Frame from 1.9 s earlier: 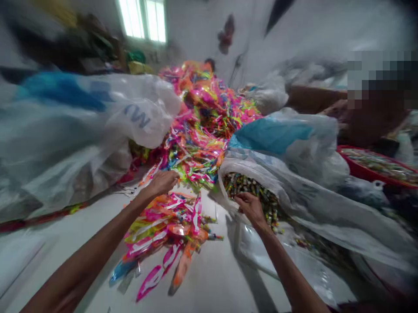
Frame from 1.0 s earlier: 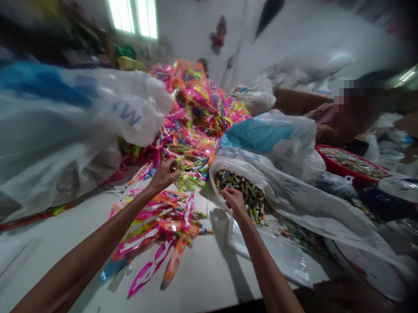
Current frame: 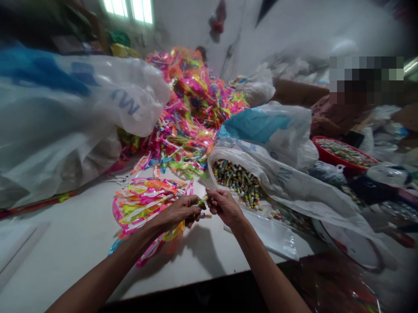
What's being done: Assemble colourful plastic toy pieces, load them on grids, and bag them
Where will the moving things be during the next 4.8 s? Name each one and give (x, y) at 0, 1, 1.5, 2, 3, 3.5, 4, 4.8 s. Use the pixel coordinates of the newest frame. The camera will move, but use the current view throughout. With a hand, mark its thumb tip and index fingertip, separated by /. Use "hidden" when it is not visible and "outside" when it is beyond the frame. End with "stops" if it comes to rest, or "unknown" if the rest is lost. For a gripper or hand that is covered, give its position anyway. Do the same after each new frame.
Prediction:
yellow-green plastic toy piece: (186, 217) (171, 201) hidden hidden hidden hidden hidden hidden
green plastic toy piece: hidden hidden hidden hidden (190, 223) (190, 223) (176, 209) hidden
small cylindrical toy insert: (206, 201) (194, 192) hidden hidden hidden hidden hidden hidden
small cylindrical toy insert: hidden hidden hidden hidden (213, 204) (210, 211) (199, 202) hidden
left hand: (202, 211)/(202, 213) (190, 193)/(181, 202) unknown
right hand: (206, 189)/(211, 199) (203, 186)/(202, 197) (227, 180)/(226, 182) (223, 179)/(222, 177) (213, 200)/(212, 204) (210, 205)/(210, 210) (204, 200)/(202, 201) (225, 184)/(224, 181)

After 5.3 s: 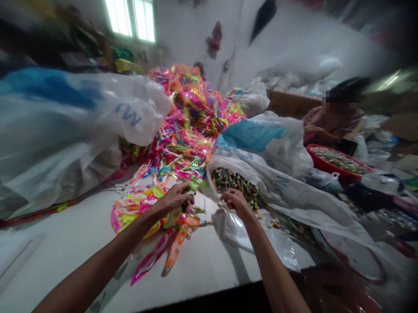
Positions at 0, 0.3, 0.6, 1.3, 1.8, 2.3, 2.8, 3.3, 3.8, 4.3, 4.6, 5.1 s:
lime green plastic toy piece: (180, 196) (184, 220) (184, 221) (176, 225) (172, 213) (167, 197) stops
pink plastic toy piece: hidden hidden hidden hidden hidden hidden (186, 170) (190, 217) (190, 224) (191, 223) (190, 223) (186, 223)
small cylindrical toy insert: (221, 202) (207, 209) (206, 210) (203, 212) (195, 208) hidden hidden hidden hidden hidden hidden hidden
small cylindrical toy insert: hidden hidden hidden hidden hidden hidden hidden (220, 199) (213, 208) (212, 209) (211, 209) (205, 215)
left hand: (194, 198)/(193, 197) (204, 215)/(199, 220) (202, 218)/(198, 224) (205, 212)/(199, 225) (194, 209)/(185, 219) (189, 178)/(191, 177) (195, 172)/(193, 170) (208, 201)/(206, 206) (208, 212)/(209, 214) (204, 218)/(208, 219) (203, 219)/(206, 222) (207, 215)/(202, 226)
right hand: (222, 196)/(222, 197) (211, 202)/(212, 205) (209, 204)/(211, 208) (204, 202)/(208, 212) (199, 201)/(199, 209) (221, 194)/(221, 196) (218, 187)/(219, 187) (221, 199)/(221, 198) (216, 207)/(214, 205) (215, 209)/(211, 207) (214, 210)/(211, 207) (207, 217)/(204, 212)

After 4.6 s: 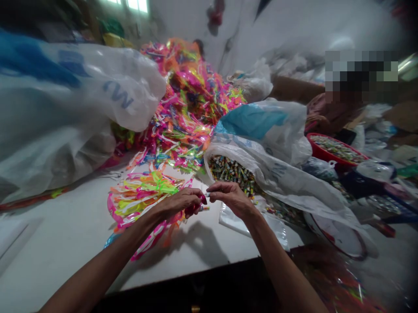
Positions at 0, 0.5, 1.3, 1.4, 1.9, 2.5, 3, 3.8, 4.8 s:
blue plastic toy piece: hidden hidden hidden hidden (193, 205) (190, 209) (190, 205) (190, 205) (144, 201)
small cylindrical toy insert: (208, 195) (201, 200) hidden hidden hidden hidden hidden hidden hidden
small cylindrical toy insert: hidden hidden hidden hidden (220, 187) (212, 194) (210, 191) (206, 193) hidden
left hand: (200, 204)/(203, 207) (203, 200)/(198, 210) (191, 157)/(192, 159) (192, 156)/(194, 156) (212, 191)/(209, 196) (209, 198)/(210, 201) (208, 195)/(207, 201) (205, 196)/(203, 202) (165, 161)/(166, 159)
right hand: (211, 196)/(208, 192) (204, 202)/(200, 198) (217, 174)/(216, 170) (218, 175)/(216, 173) (218, 183)/(222, 182) (212, 187)/(217, 186) (212, 187)/(217, 186) (208, 187)/(213, 187) unknown

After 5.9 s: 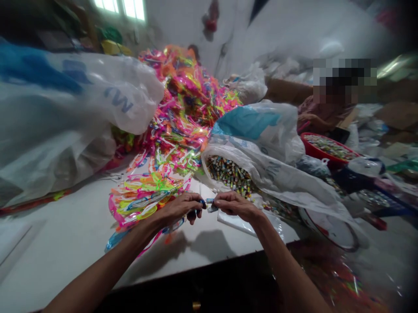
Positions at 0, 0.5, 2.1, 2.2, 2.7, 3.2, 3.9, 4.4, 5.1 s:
blue plastic toy piece: (184, 216) (185, 217) (191, 189) stops
yellow plastic toy piece: hidden hidden hidden hidden (166, 199) (175, 207) stops
small cylindrical toy insert: (213, 209) (213, 214) (214, 196) (215, 194) (198, 186) (200, 196) (196, 198) stops
left hand: (204, 206)/(204, 209) (201, 213)/(202, 217) (168, 147)/(167, 150) (164, 148)/(163, 149) (188, 188)/(186, 193) (195, 203)/(195, 205) (195, 200)/(194, 210) (190, 211)/(193, 213) (193, 200)/(190, 216)
right hand: (216, 202)/(218, 210) (214, 209)/(214, 216) (218, 192)/(217, 199) (218, 190)/(217, 198) (204, 182)/(205, 190) (205, 189)/(204, 195) (199, 192)/(199, 202) (200, 193)/(200, 200) (196, 194)/(197, 203)

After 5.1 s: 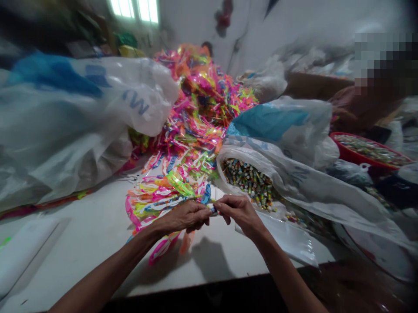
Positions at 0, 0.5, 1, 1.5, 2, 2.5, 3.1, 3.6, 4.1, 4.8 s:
blue and white plastic toy piece: hidden hidden hidden (189, 198) (192, 215) (193, 214) (170, 195) (170, 195) (170, 195) hidden
small cylindrical toy insert: hidden hidden hidden (230, 181) (219, 190) (214, 194) (199, 183) hidden hidden hidden
left hand: (213, 210)/(208, 226) (183, 165)/(180, 169) (176, 157)/(176, 155) (209, 187)/(209, 186) (213, 203)/(219, 202) (212, 197)/(210, 212) (185, 164)/(183, 167) unknown
right hand: (215, 203)/(215, 212) (228, 184)/(227, 184) (230, 180)/(228, 177) (227, 183)/(229, 174) (216, 185)/(222, 186) (214, 192)/(218, 188) (218, 183)/(220, 180) (235, 191)/(237, 192) (229, 182)/(226, 179) (226, 196)/(227, 192)

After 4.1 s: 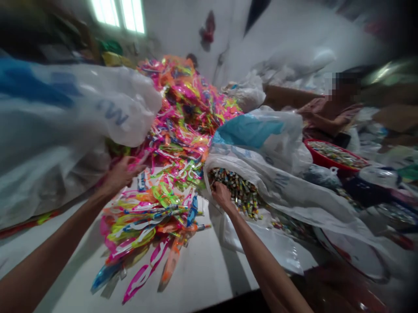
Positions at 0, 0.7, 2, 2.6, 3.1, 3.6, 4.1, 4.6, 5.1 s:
pink and white plastic toy piece: hidden (171, 231) (175, 237) (158, 197) (171, 246) (176, 255) (173, 257) (172, 256) hidden
small cylindrical toy insert: hidden (204, 224) (196, 233) hidden hidden hidden hidden hidden hidden
small yellow cylindrical toy insert: hidden hidden hidden hidden (212, 199) (200, 231) (198, 235) (193, 242) hidden
right hand: (215, 192)/(213, 190) (208, 215)/(210, 208) (196, 235)/(197, 228) (221, 191)/(221, 188) (216, 201)/(215, 205) (207, 228)/(205, 232) (205, 231)/(204, 239) (201, 237)/(194, 242) (212, 196)/(211, 195)

